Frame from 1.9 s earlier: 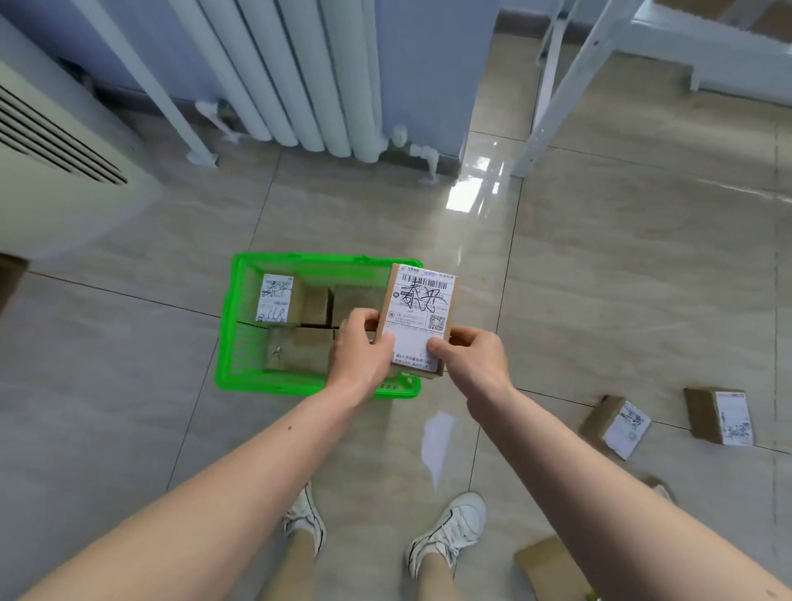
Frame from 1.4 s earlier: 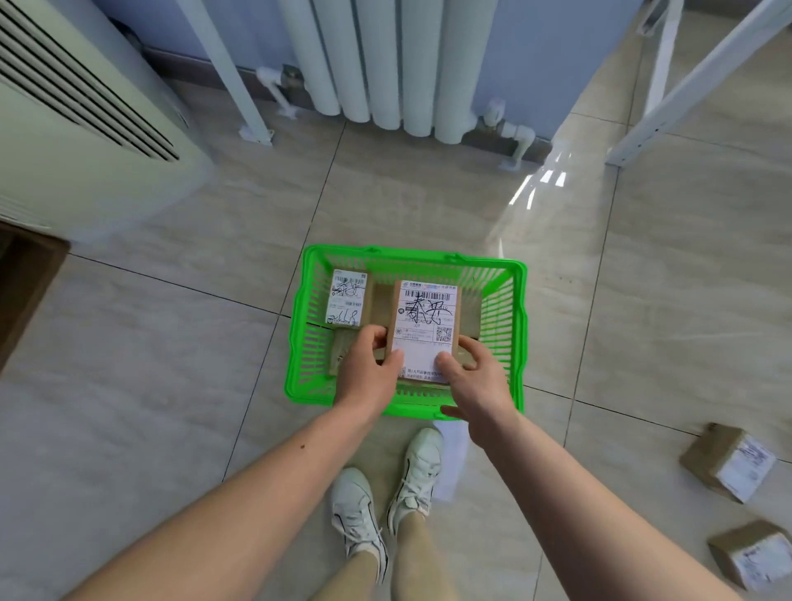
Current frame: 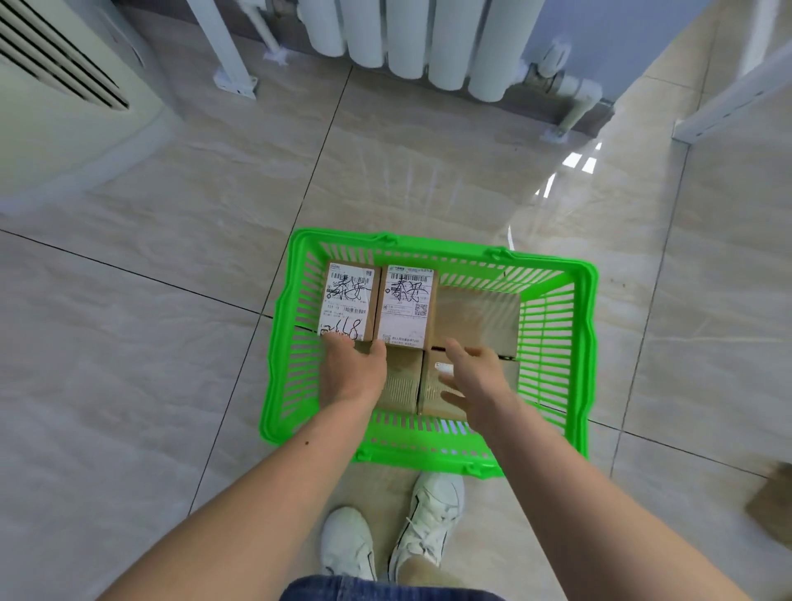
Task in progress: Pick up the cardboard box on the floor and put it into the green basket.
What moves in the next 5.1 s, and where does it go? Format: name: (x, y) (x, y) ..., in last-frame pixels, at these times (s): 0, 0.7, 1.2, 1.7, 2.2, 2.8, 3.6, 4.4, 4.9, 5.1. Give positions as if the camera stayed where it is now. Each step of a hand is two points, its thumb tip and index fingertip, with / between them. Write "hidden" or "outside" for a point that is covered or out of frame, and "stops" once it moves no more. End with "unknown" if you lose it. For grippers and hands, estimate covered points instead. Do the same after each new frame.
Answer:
cardboard box with white label: (773, 506) (773, 506) (773, 506) (773, 506) (773, 506) (791, 513) outside outside outside (714, 414)
left hand: (376, 339)/(351, 342) (701, 480)/(603, 454) outside outside outside outside outside outside outside outside/(731, 480)
right hand: (449, 343)/(445, 356) (754, 526)/(724, 521) outside outside outside outside outside outside outside outside

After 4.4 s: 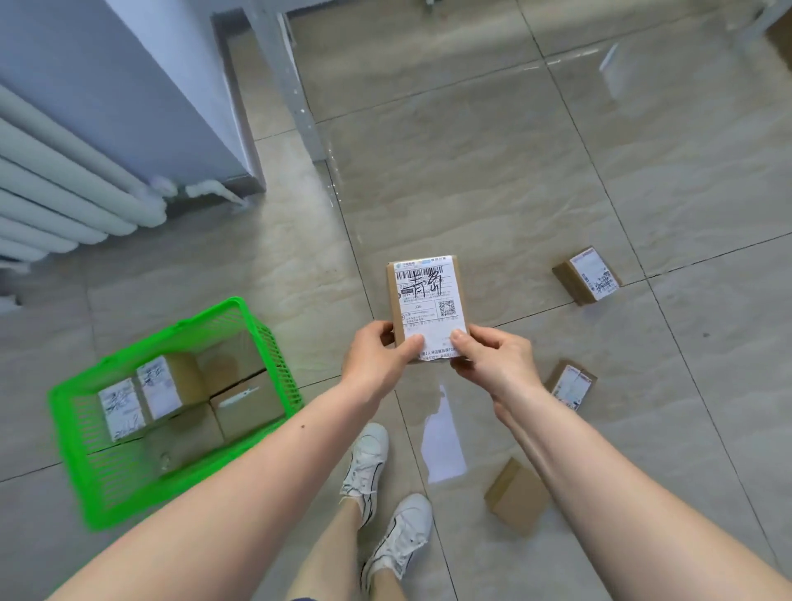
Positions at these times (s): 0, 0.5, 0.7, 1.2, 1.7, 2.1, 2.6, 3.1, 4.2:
cardboard box with white label: (427, 309) (255, 359) (188, 379) (182, 387) (209, 370) (204, 370) (197, 362) stops
left hand: (427, 337)/(412, 328) (231, 402)/(229, 395) (144, 421)/(155, 415) (149, 429)/(129, 395) (183, 397)/(159, 377) (171, 399)/(146, 384) (127, 385)/(109, 366) (267, 371)/(258, 338) (589, 227)/(574, 221)
right hand: (452, 332)/(448, 328) (256, 385)/(251, 381) (184, 407)/(188, 400) (176, 406)/(169, 407) (202, 381)/(210, 380) (197, 387)/(230, 375) (190, 402)/(213, 393) (333, 390)/(348, 386) (651, 271)/(649, 280)

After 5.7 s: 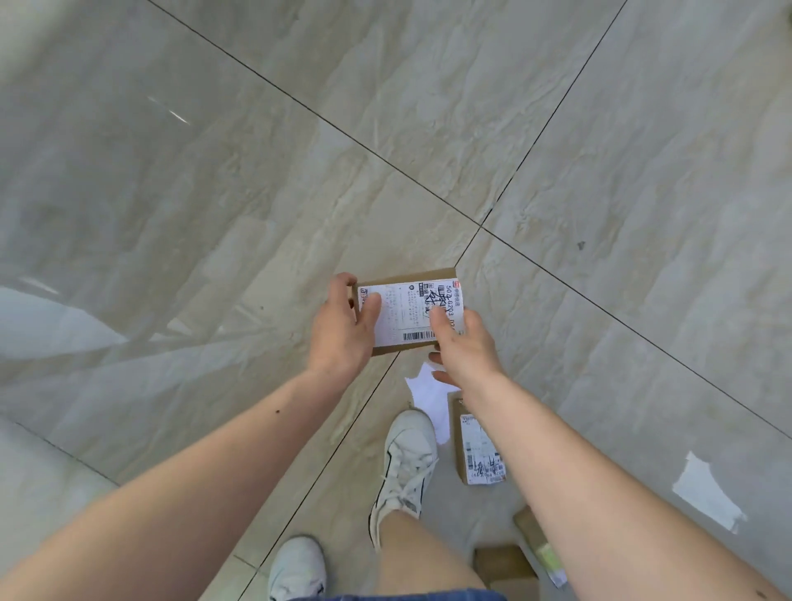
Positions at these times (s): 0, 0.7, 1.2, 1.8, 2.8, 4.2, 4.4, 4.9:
cardboard box with red-marked white label: (410, 311) (144, 379) outside hidden outside outside outside outside
left hand: (374, 292)/(358, 279) outside unknown
right hand: (436, 304)/(439, 311) outside/(196, 206) unknown

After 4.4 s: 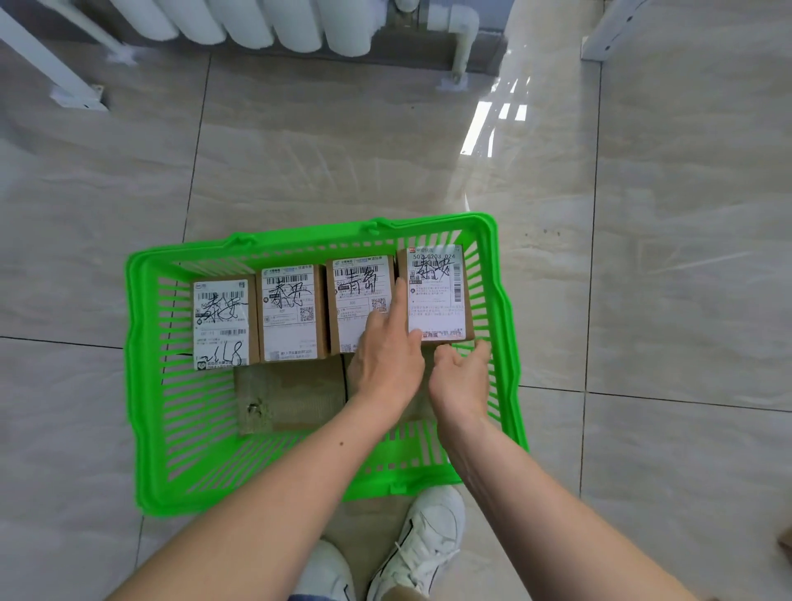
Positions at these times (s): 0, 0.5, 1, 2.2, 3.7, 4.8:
left hand: (415, 325)/(399, 273) (561, 348)/(488, 264) unknown
right hand: (440, 352)/(467, 342) (607, 408)/(597, 395) unknown

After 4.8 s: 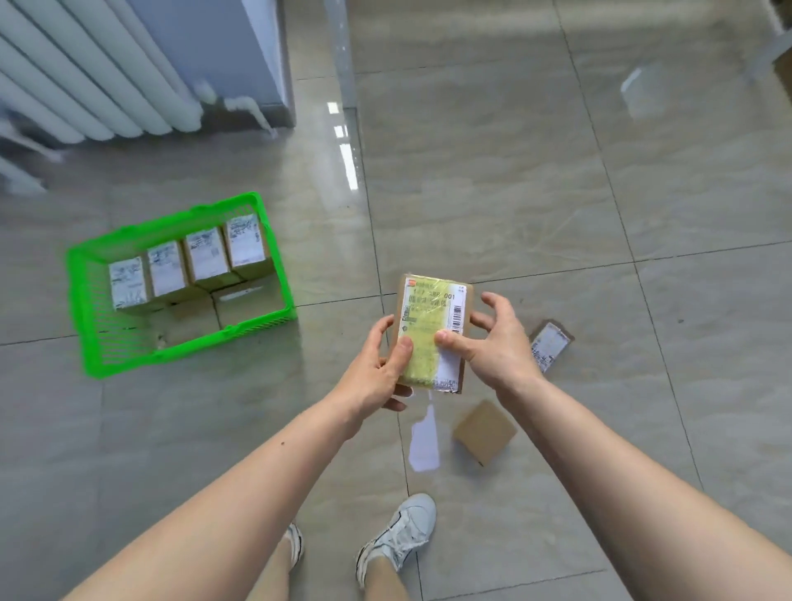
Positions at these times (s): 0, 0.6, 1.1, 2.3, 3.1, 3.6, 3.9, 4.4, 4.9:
cardboard box with yellow-green label: (433, 333) (117, 335) (64, 326) (135, 330) stops
left hand: (411, 335)/(396, 313) (69, 343)/(81, 332) (39, 333)/(57, 342) (124, 345)/(103, 312) (53, 359)/(64, 366) (237, 383)/(241, 393) (380, 404)/(378, 416) (477, 418)/(472, 409) (473, 430)/(478, 425)
right hand: (432, 334)/(476, 293) (104, 351)/(128, 327) (52, 334)/(54, 329) (141, 343)/(148, 335) (103, 362)/(119, 352) (298, 410)/(307, 396) (439, 439)/(447, 433) (499, 441)/(512, 446) (491, 441)/(489, 438)

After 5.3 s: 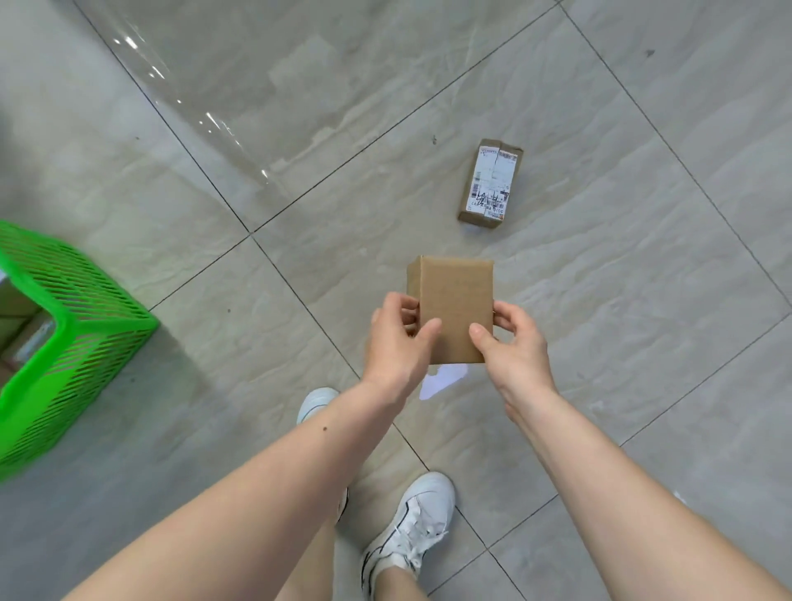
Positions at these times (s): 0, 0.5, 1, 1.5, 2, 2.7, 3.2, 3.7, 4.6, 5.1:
plain brown cardboard box: (453, 309) (318, 289) outside outside outside outside outside stops
left hand: (437, 320)/(424, 308) (256, 345)/(216, 317) outside outside outside outside outside outside (173, 85)/(156, 88) (454, 29)/(412, 35)
right hand: (475, 327)/(485, 300) (332, 331)/(345, 268) outside outside outside outside outside outside (400, 156)/(432, 158) (565, 71)/(577, 86)

